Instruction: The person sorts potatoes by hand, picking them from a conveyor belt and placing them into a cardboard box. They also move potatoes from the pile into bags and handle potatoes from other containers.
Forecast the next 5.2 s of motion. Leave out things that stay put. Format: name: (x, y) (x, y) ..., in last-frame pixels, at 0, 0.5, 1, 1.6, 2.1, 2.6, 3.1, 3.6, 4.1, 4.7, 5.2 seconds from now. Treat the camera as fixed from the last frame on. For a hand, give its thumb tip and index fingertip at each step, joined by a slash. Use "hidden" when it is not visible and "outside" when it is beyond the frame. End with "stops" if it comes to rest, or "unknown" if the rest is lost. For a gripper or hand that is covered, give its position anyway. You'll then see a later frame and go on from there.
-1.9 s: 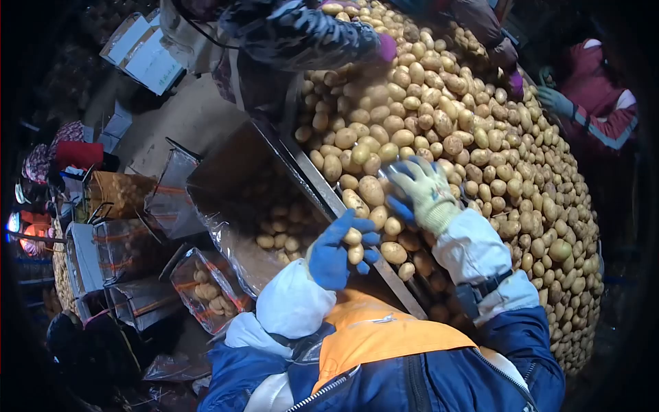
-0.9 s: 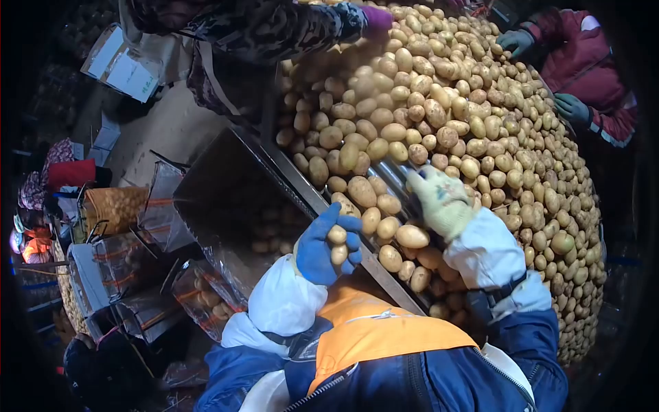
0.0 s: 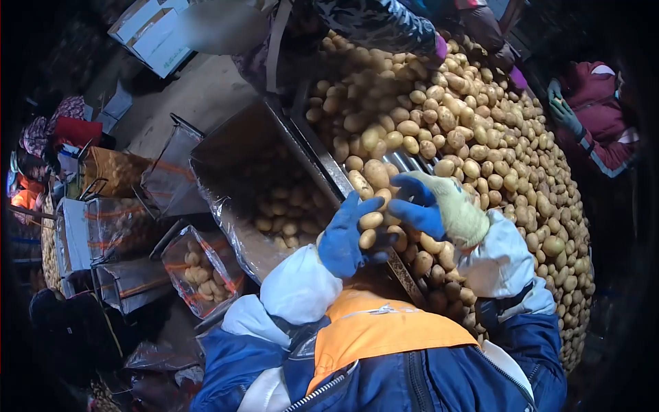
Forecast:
handful of small potatoes: (369, 229) (342, 228) (345, 222) (348, 221) (182, 218) (249, 195) (276, 212) (278, 225) (287, 226) hidden hidden
small yellow potato: hidden (349, 229) (354, 220) (361, 220) (182, 209) (255, 186) (304, 184) (314, 194) (250, 212) hidden hidden
left hand: (358, 195)/(385, 201) (321, 203)/(346, 198) (322, 196)/(349, 192) (331, 193)/(358, 195) (159, 211)/(167, 201) (229, 172)/(246, 167) (260, 185)/(282, 177) (258, 195)/(286, 191) (260, 199)/(287, 201) (135, 181)/(149, 174) (376, 190)/(380, 162)
right hand: (396, 204)/(398, 181) (434, 193)/(422, 173) (394, 218)/(400, 210) (382, 191)/(386, 178) (384, 209)/(382, 199) (292, 194)/(299, 162) (310, 187)/(295, 178) (322, 173)/(293, 197) (275, 225)/(265, 198) (372, 194)/(369, 174) (424, 204)/(418, 172)

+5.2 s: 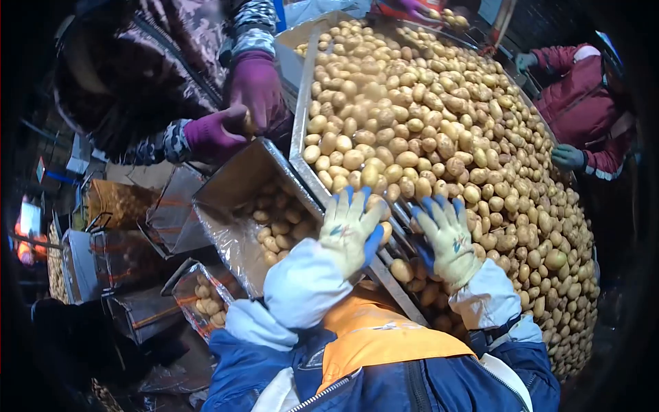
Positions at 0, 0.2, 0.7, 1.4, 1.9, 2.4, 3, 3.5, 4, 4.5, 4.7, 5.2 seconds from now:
large oval potato: hidden hidden hidden hidden hidden hidden (433, 230) (391, 246) (387, 251) stops
left hand: (378, 231)/(381, 203) (382, 204)/(381, 178) (360, 180)/(361, 158) (410, 212)/(410, 178) (385, 231)/(391, 214) (414, 219)/(420, 203) (414, 197)/(434, 204) (394, 207)/(409, 225) (390, 212)/(406, 237) (390, 212)/(407, 230) (386, 213)/(403, 229) (382, 214)/(400, 232)
right hand: (425, 241)/(418, 211) (417, 213)/(408, 188) (387, 153)/(379, 125) (418, 198)/(429, 165) (399, 263)/(401, 234) (460, 167)/(456, 166) (474, 198)/(470, 183) (436, 192)/(432, 169) (464, 198)/(473, 176) (444, 261)/(454, 227) (443, 305)/(435, 284) (420, 261)/(410, 243)

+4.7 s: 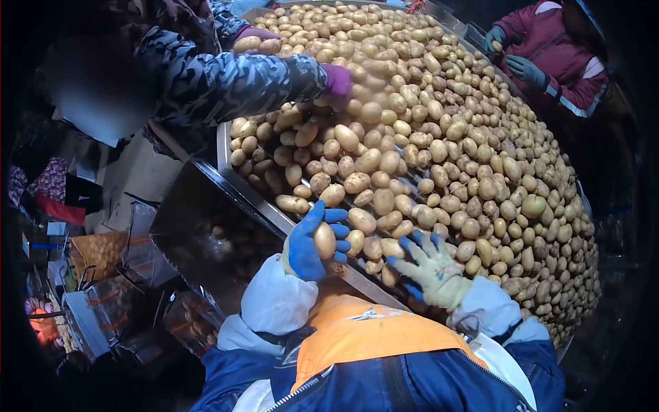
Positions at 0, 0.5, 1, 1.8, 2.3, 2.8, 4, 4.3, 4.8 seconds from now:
large oval potato: (324, 241) (324, 243) (318, 241) (333, 227) hidden hidden hidden hidden hidden
brownish potato: hidden hidden hidden hidden hidden (331, 240) (308, 248) (316, 257) (326, 244)
left hand: (315, 203)/(341, 214) (311, 205)/(338, 217) (305, 205)/(331, 216) (312, 196)/(340, 199) (314, 201)/(347, 198) (320, 206)/(346, 216) (299, 212)/(325, 222) (308, 217)/(335, 228) (324, 251)/(338, 241)
right hand: (410, 282)/(394, 262) (372, 242)/(356, 225) (413, 185)/(409, 168) (400, 193)/(406, 181) (402, 185)/(410, 180) (364, 185)/(365, 176) (350, 216)/(339, 201) (355, 218)/(351, 192) (347, 242)/(325, 197)

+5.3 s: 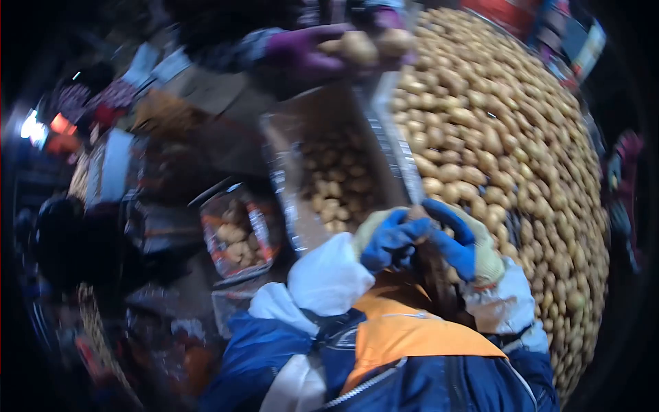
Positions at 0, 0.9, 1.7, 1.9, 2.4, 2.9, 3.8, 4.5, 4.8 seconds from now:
left hand: (424, 222)/(422, 235) (257, 316)/(260, 327) (255, 143)/(276, 143) (419, 223)/(424, 206) (460, 209)/(468, 188) (473, 187)/(479, 170) (451, 202)/(461, 188) (452, 224)/(462, 210) (442, 215)/(452, 201)
right hand: (430, 234)/(429, 206) (423, 247)/(410, 222) (455, 252)/(453, 227) (479, 280)/(485, 252) (466, 255)/(465, 232) (516, 279)/(533, 257) (504, 211)/(503, 184) (484, 263)/(491, 241) (500, 251)/(510, 233)

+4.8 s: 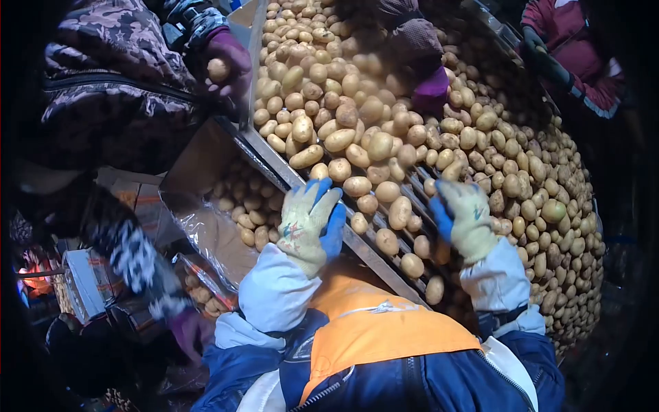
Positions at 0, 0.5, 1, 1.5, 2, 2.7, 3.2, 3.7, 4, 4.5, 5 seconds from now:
oblong tan potato: (399, 213) (399, 217) (273, 229) hidden hidden hidden hidden hidden hidden hidden hidden
large pale potato: hidden hidden hidden hidden hidden hidden hidden hidden hidden (447, 244) (377, 241)
left hand: (338, 211)/(340, 193) (357, 210)/(365, 213) (364, 245)/(363, 257) (367, 212)/(365, 195) (375, 184)/(377, 174) (376, 229)/(381, 211) (388, 245)/(397, 229) (374, 233)/(378, 215) (390, 251)/(402, 235) (379, 245)/(373, 228) (355, 257)/(368, 271)
right hand: (433, 210)/(436, 186) (391, 231)/(401, 197) (365, 180)/(374, 144) (431, 210)/(444, 180) (471, 229)/(482, 196) (448, 210)/(452, 177) (454, 234)/(467, 204) (459, 282)/(457, 265) (416, 259)/(407, 240) (437, 255)/(453, 227) (387, 248)/(390, 205)

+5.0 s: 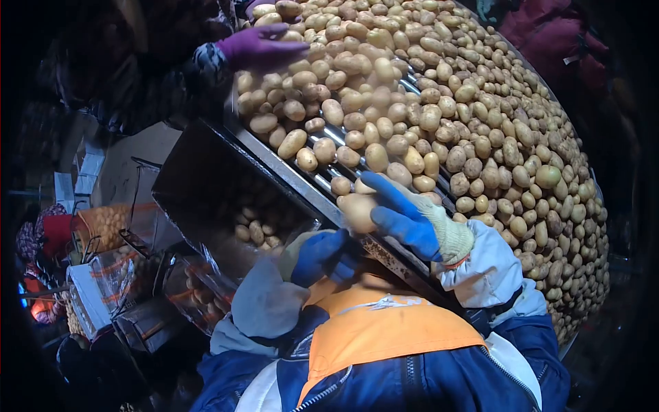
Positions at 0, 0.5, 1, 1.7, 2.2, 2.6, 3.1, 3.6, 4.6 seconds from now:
speckled oval potato: hidden hidden hidden (455, 171) (249, 212) hidden hidden hidden hidden
left hand: (341, 233)/(357, 248) (356, 208)/(356, 188) (383, 203)/(387, 181) (375, 191)/(374, 178) (375, 228)/(381, 212) (380, 215)/(385, 199) (376, 207)/(380, 191) (375, 208)/(379, 192) (380, 206)/(387, 190)
right hand: (369, 218)/(369, 176) (404, 208)/(416, 167) (463, 177)/(469, 152) (443, 186)/(450, 150) (398, 184)/(409, 144) (417, 225)/(419, 198) (457, 159)/(455, 148) (441, 212)/(443, 189) (426, 167)/(427, 138)

